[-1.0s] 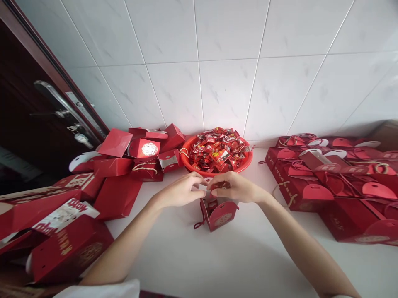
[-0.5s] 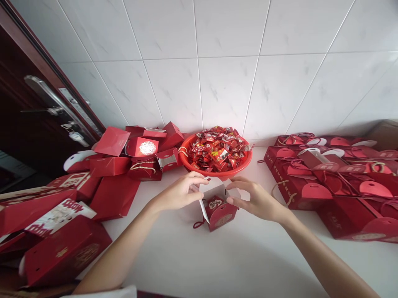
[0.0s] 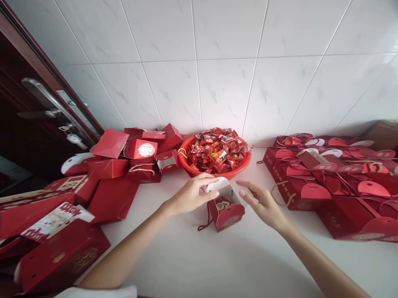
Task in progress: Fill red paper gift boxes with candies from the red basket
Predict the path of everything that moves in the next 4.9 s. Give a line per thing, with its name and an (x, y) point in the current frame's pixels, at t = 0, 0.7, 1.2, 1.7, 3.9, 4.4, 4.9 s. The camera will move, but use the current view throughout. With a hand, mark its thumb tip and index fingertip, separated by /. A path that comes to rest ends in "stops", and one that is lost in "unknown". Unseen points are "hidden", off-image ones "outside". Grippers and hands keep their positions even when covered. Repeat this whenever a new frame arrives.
small red gift box with red cord handles: (225, 209) (227, 207) (231, 206) (232, 205) outside hidden hidden
left hand: (219, 193)/(223, 180) (224, 195)/(225, 191) (227, 205)/(226, 195) (227, 205)/(227, 192) (240, 236)/(242, 238) (239, 238)/(244, 242) (169, 163)/(177, 164)
right hand: (239, 191)/(234, 183) (232, 227)/(229, 207) (240, 197)/(239, 184) (248, 187)/(253, 203) outside unknown

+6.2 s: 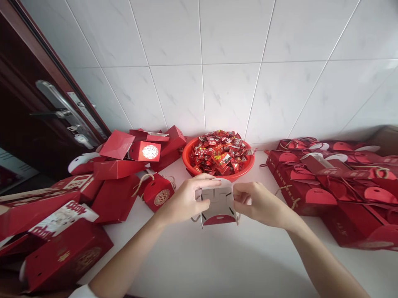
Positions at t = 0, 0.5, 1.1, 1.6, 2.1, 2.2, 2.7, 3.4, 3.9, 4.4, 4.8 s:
open red gift box with tan rope handles: (218, 204) (213, 208) (217, 208) (218, 213) stops
bunch of red wrapped candies: hidden hidden hidden hidden hidden hidden (241, 146) (226, 150) (220, 158) (239, 140) (262, 144)
left hand: (210, 201)/(225, 183) (205, 197)/(217, 186) (212, 195)/(221, 183) (217, 193)/(223, 188) (222, 155)/(224, 155) (222, 156)/(226, 155) (223, 154)/(225, 149) (224, 151)/(222, 155) (221, 149)/(215, 157) (221, 149)/(220, 150) (222, 157)/(224, 153)
right hand: (234, 203)/(242, 206) (240, 199)/(247, 198) (225, 213)/(223, 220) (227, 222)/(227, 215) (244, 148)/(249, 147) (239, 150)/(244, 150) (239, 144)/(242, 148) (225, 147)/(228, 156) (216, 157)/(225, 163) (237, 143)/(238, 145) (255, 144)/(259, 146)

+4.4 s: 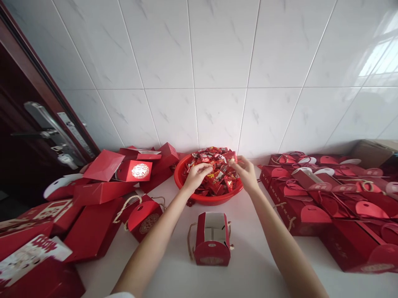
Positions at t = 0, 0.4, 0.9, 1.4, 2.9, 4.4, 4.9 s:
bunch of red wrapped candies: (231, 158) (254, 160) (246, 166) (238, 163) (239, 164) (239, 170) (234, 172)
left hand: (214, 168)/(214, 168) (215, 175)/(217, 171) (215, 175)/(216, 171) (207, 166)/(211, 164) (218, 176)/(219, 174) (219, 182)/(223, 171) unknown
right hand: (229, 161)/(231, 163) (247, 161)/(252, 163) (246, 165)/(248, 164) (232, 164)/(240, 162) (234, 163)/(240, 165) (238, 161)/(238, 162) (232, 167)/(230, 164)

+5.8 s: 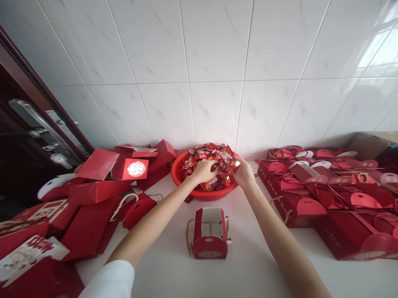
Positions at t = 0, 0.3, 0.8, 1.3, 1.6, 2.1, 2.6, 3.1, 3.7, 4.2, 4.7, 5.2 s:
left hand: (214, 170)/(218, 164) (219, 173)/(221, 161) (215, 157)/(216, 151) (222, 172)/(229, 167) (224, 173)/(228, 168) (221, 173)/(223, 173) (212, 161)/(212, 161) (214, 161)/(213, 159) (225, 171)/(225, 170) (225, 176)/(229, 176) (225, 182)/(230, 177) (223, 169)/(225, 160)
right hand: (232, 157)/(233, 156) (234, 159)/(233, 157) (228, 159)/(229, 157) (239, 155)/(242, 155) (239, 156)/(242, 154) (239, 157)/(242, 155) (238, 157)/(239, 153) (233, 157)/(235, 155) (235, 156)/(235, 153) stops

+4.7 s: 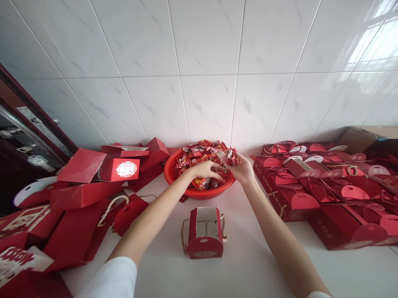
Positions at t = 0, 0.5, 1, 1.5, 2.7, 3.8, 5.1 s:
bunch of red wrapped candies: (231, 157) (230, 158) (229, 158) (230, 158) (225, 162) (220, 162) (235, 155)
left hand: (220, 180)/(226, 175) (218, 166)/(220, 157) (216, 167)/(216, 156) (212, 169)/(216, 163) (203, 160)/(206, 159) (208, 164)/(209, 149) (216, 184)/(223, 186)
right hand: (232, 152)/(233, 149) (232, 152)/(232, 149) (230, 153)/(231, 149) (230, 153)/(230, 148) (220, 157)/(220, 156) (217, 159)/(215, 156) (234, 148)/(234, 150)

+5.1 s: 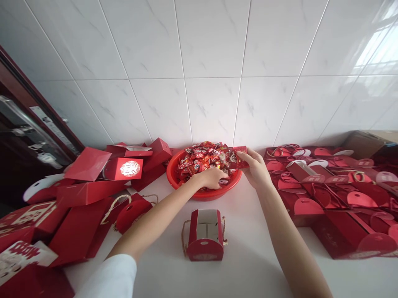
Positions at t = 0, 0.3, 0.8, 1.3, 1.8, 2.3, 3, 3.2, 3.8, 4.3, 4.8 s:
left hand: (218, 186)/(225, 188) (215, 186)/(226, 189) (218, 183)/(222, 181) (205, 163)/(203, 159) (204, 161)/(202, 159) (211, 168)/(215, 171) (211, 175)/(217, 181) (213, 172)/(219, 176) (219, 183)/(222, 176) (215, 174)/(216, 168) (208, 163)/(211, 163)

